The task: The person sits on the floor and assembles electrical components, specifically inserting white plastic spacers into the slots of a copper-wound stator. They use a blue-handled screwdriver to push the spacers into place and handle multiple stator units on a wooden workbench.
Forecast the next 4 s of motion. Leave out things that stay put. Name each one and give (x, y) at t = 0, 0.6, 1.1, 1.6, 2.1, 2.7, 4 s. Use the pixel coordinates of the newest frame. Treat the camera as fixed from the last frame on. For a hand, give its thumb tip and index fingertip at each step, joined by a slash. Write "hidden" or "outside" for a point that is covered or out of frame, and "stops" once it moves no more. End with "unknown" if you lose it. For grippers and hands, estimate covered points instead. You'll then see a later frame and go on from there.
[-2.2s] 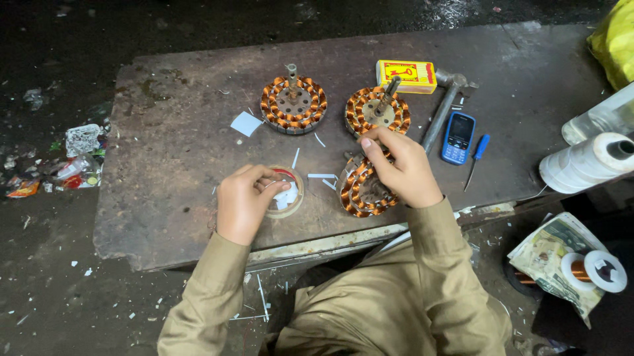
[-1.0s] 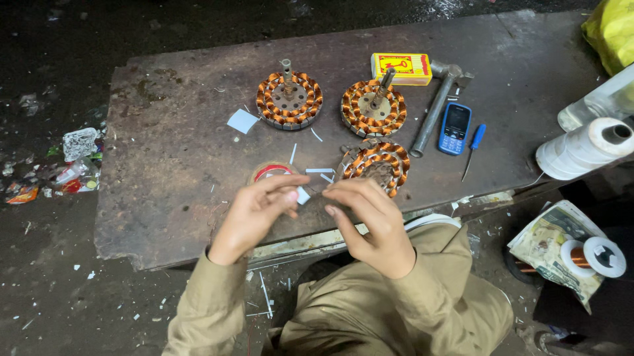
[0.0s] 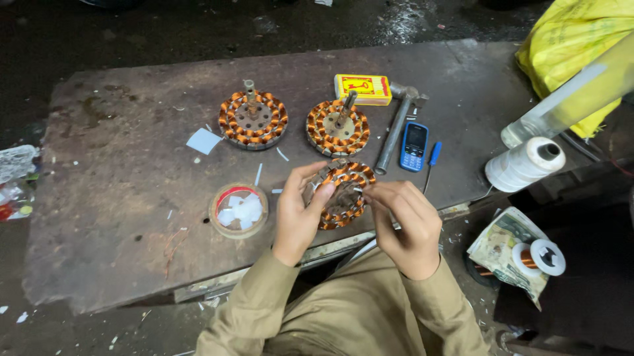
copper-wound stator with shaft: (342, 194) (340, 182) (337, 184) (329, 184) stops
small white plastic spacer: (359, 190) (359, 198) (355, 200) (360, 199) (364, 199) (369, 198) (370, 197)
left hand: (333, 184)/(326, 162) (345, 208)/(337, 177) (349, 208)/(345, 185) (355, 205)/(350, 184) (357, 204)/(355, 183) (361, 203)/(358, 183) (361, 202)/(362, 180)
right hand: (377, 200)/(371, 190) (374, 214)/(365, 200) (376, 213)/(367, 201) (379, 217)/(363, 200) (386, 214)/(370, 201) (390, 213)/(372, 200) (390, 219)/(372, 196)

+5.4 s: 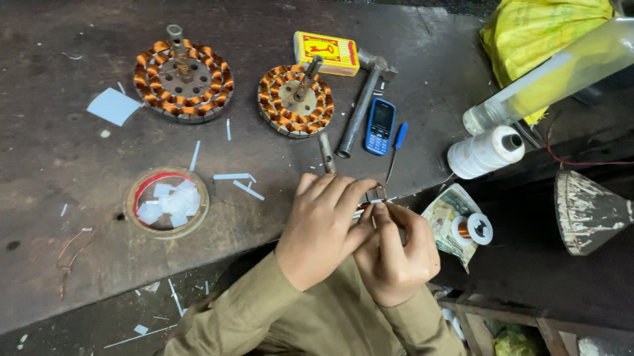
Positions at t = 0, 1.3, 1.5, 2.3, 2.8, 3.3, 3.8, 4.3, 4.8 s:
small white plastic spacer: (376, 202) (381, 204) (378, 205) (372, 203) (374, 208) (377, 214) (375, 212) (378, 219) (376, 214)
left hand: (372, 221)/(373, 181) (356, 211)/(366, 172) (356, 212)/(367, 173) (361, 208)/(370, 178) (363, 212)/(371, 183) (364, 216)/(373, 186) (364, 212)/(374, 184) stops
right hand: (377, 216)/(380, 202) (385, 211)/(392, 207) (383, 214)/(390, 209) (390, 226)/(376, 203) (389, 225)/(383, 207) (387, 219)/(392, 216) (388, 224)/(385, 216) (390, 227)/(392, 223) (389, 231)/(386, 216)

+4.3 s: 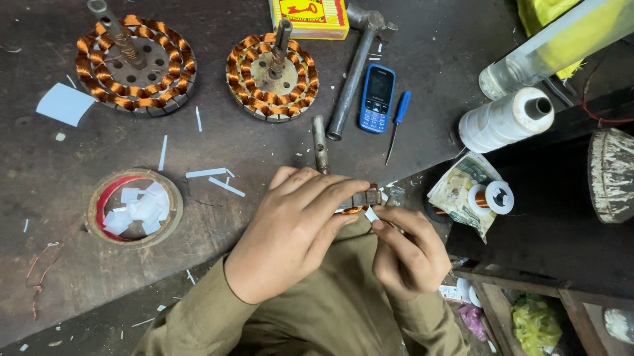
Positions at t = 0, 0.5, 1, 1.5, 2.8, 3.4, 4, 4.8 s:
small white plastic spacer: (371, 215) (367, 211) (367, 209) (368, 200) hidden (362, 211) hidden hidden
right hand: (386, 222)/(386, 221) (384, 228)/(377, 215) (386, 234)/(375, 212) (377, 223)/(371, 202) (386, 234)/(376, 203) (407, 238)/(375, 215) (396, 216)/(371, 197) (383, 213)/(379, 206)

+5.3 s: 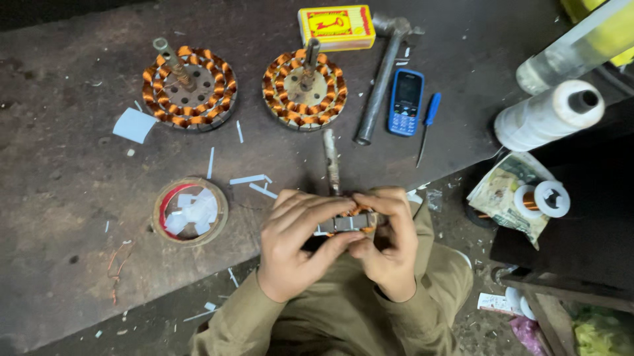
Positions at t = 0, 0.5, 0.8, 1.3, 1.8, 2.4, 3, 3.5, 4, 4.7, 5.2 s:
copper-wound stator with shaft: (343, 223) (341, 238) (336, 229) (326, 193) (312, 189) (313, 191) (314, 199) (308, 192) stops
blue-handled screwdriver: (429, 124) (429, 124) (429, 124) (429, 124) (429, 124) (429, 124) (429, 124) (423, 116) (464, 119) (317, 235) (211, 231)
left hand: (357, 233)/(346, 203) (357, 258)/(346, 223) (349, 248)/(340, 210) (315, 202)/(318, 184) (309, 206)/(311, 200) (299, 205)/(309, 199) (319, 199)/(293, 160) (331, 207)/(316, 177) (325, 218)/(316, 174) (323, 209)/(317, 168) (323, 208)/(315, 169)
right hand: (351, 249)/(360, 195) (351, 267)/(368, 218) (349, 247)/(359, 211) (357, 217)/(369, 201) (339, 210)/(349, 194) (327, 202)/(343, 200) (436, 89)/(457, 112) (432, 97)/(447, 94) (510, 80)/(517, 58) (516, 201)/(490, 176) (396, 163)/(408, 148)

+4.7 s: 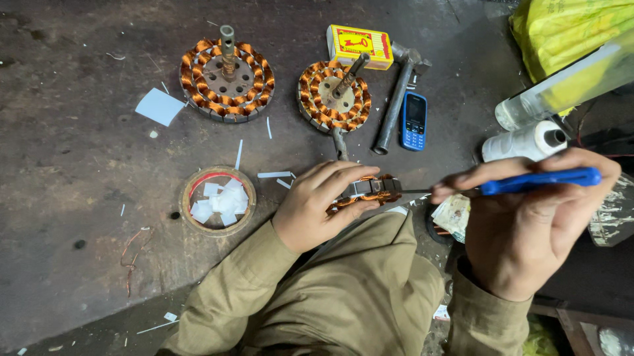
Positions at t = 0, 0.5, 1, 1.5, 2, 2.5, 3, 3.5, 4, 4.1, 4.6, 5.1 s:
copper-wound stator with shaft: (361, 190) (356, 191) (360, 193) (361, 192) (368, 192) (370, 192) (371, 193) (372, 196) stops
blue-handled screwdriver: (490, 188) (452, 171) (460, 234) (483, 220) (537, 235) (551, 189) (490, 273) (546, 204) (542, 221) (536, 200) (515, 215) (493, 241)
right hand: (570, 190)/(537, 176) (474, 161)/(474, 152) (461, 242)/(492, 239) (455, 221)/(497, 226) (507, 230)/(527, 225) (497, 193)/(519, 191) (440, 254)/(470, 276) (504, 200)/(509, 201) (508, 214)/(513, 228) (497, 202)/(503, 213) (482, 215)/(491, 231) (475, 234)/(491, 249)

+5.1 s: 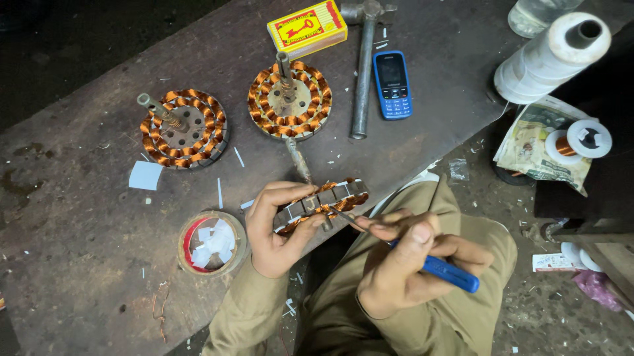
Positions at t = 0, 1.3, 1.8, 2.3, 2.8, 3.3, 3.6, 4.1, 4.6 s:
copper-wound stator with shaft: (319, 204) (320, 212) (321, 223) (320, 231) (316, 235) (317, 232) (318, 232) (317, 229) (314, 212)
blue-handled screwdriver: (404, 249) (277, 292) (471, 253) (420, 237) (405, 215) (367, 280) (316, 296) (284, 292) (452, 288)
left hand: (324, 216)/(305, 191) (326, 216)/(307, 200) (325, 236)/(309, 210) (327, 247)/(313, 217) (325, 250)/(312, 220) (323, 245)/(311, 218) (323, 242)/(312, 218) (318, 235)/(312, 213) (319, 224)/(303, 197)
right hand: (419, 224)/(452, 232) (261, 249)/(273, 277) (511, 244)/(528, 220) (435, 229)/(472, 215) (382, 206)/(431, 185) (338, 280)/(357, 257) (280, 306)/(330, 308) (252, 286)/(302, 286) (405, 262)/(422, 230)

